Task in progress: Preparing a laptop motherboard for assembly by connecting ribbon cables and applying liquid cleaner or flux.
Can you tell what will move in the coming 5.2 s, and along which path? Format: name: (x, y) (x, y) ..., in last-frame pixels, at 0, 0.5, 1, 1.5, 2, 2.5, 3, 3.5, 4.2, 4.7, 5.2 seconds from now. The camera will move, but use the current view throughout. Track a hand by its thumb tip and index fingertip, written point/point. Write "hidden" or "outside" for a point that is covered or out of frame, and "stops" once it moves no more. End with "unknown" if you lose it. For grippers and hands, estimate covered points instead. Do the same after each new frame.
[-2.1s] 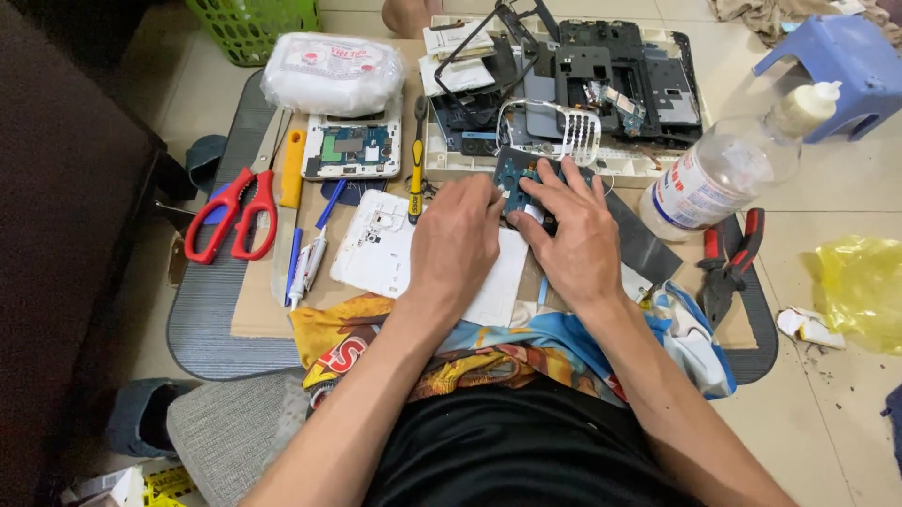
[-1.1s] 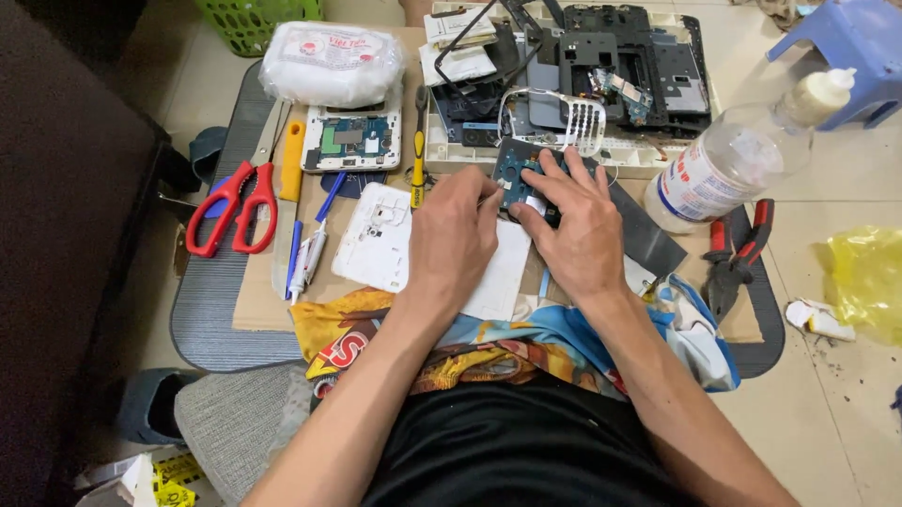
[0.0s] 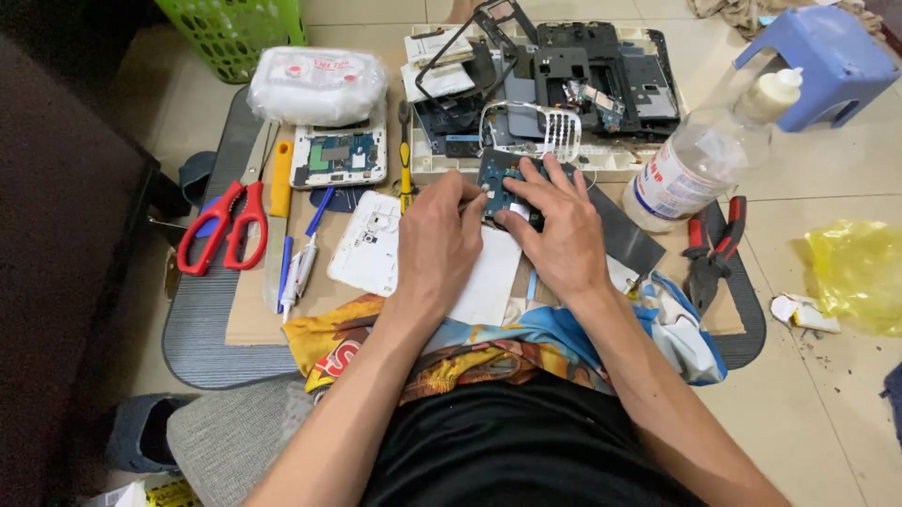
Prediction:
left hand: (477, 197)/(479, 201) (477, 201)/(479, 205) (475, 201)/(476, 205) (476, 197)/(476, 199) (475, 198)/(477, 199) (475, 200)/(479, 204) (483, 208)/(486, 210) (474, 207)/(478, 207) (483, 197)/(480, 194) (495, 203)/(489, 198) (497, 205)/(491, 200)
right hand: (496, 215)/(502, 180) (496, 214)/(502, 179) (498, 214)/(504, 179) (499, 215)/(503, 183) (499, 213)/(503, 181) (501, 214)/(503, 182) (501, 214)/(503, 182) (500, 216)/(503, 184) (500, 213)/(505, 182) (520, 194)/(513, 186) (521, 203)/(508, 188)

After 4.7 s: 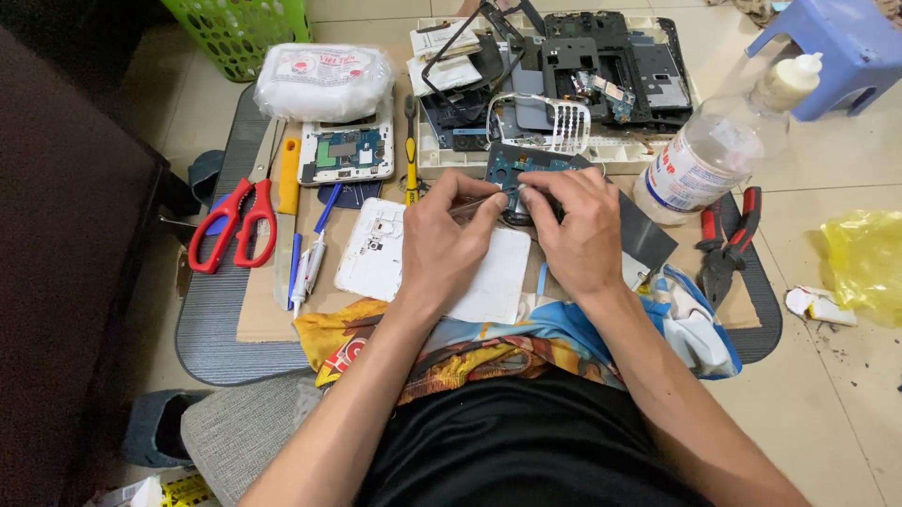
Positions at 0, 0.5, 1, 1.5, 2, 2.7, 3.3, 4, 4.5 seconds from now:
dark blue-green circuit board assembly: (527, 172) (525, 170) (526, 170) (525, 168) (524, 170) (514, 184) stops
left hand: (500, 199)/(494, 194) (502, 202)/(495, 196) (503, 201)/(497, 195) (503, 202)/(497, 197) (501, 204)/(495, 202) (484, 203)/(485, 209) (477, 203)/(481, 207) (473, 201)/(478, 205) (484, 201)/(488, 207)
right hand: (525, 190)/(518, 182) (526, 199)/(513, 184) (523, 199)/(514, 191) (522, 199)/(518, 185) (518, 202)/(513, 194) (496, 211)/(522, 164) stops

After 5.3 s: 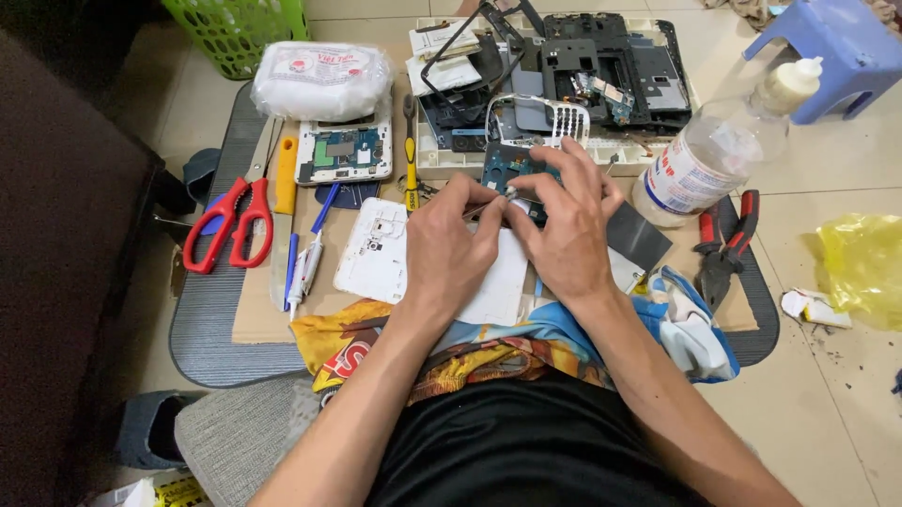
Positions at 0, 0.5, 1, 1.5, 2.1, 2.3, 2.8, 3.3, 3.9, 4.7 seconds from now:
left hand: (497, 202)/(495, 202) (505, 205)/(500, 199) (505, 205)/(500, 201) (483, 197)/(486, 205) (482, 197)/(484, 208) (468, 195)/(475, 203) (483, 204)/(488, 214) (492, 206)/(492, 215) (482, 209)/(482, 215) (480, 212)/(475, 220)
right hand: (507, 203)/(510, 185) (518, 193)/(512, 191) (517, 195)/(511, 194) (501, 203)/(518, 162) stops

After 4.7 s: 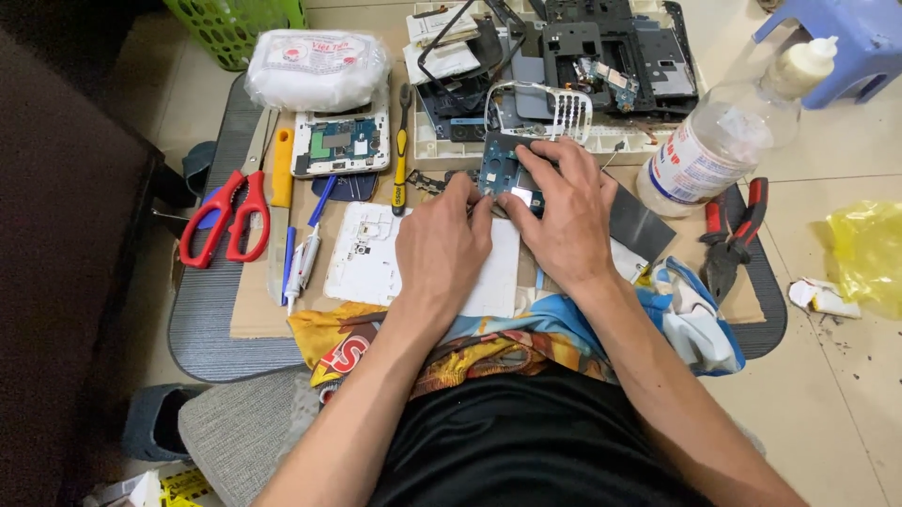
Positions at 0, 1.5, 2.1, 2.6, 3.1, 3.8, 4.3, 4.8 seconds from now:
left hand: (480, 201)/(475, 209) (491, 195)/(484, 199) (494, 188)/(487, 192) (490, 187)/(488, 193) (492, 185)/(489, 192) (493, 187)/(490, 194) (491, 189)/(486, 197) (487, 193)/(485, 202)

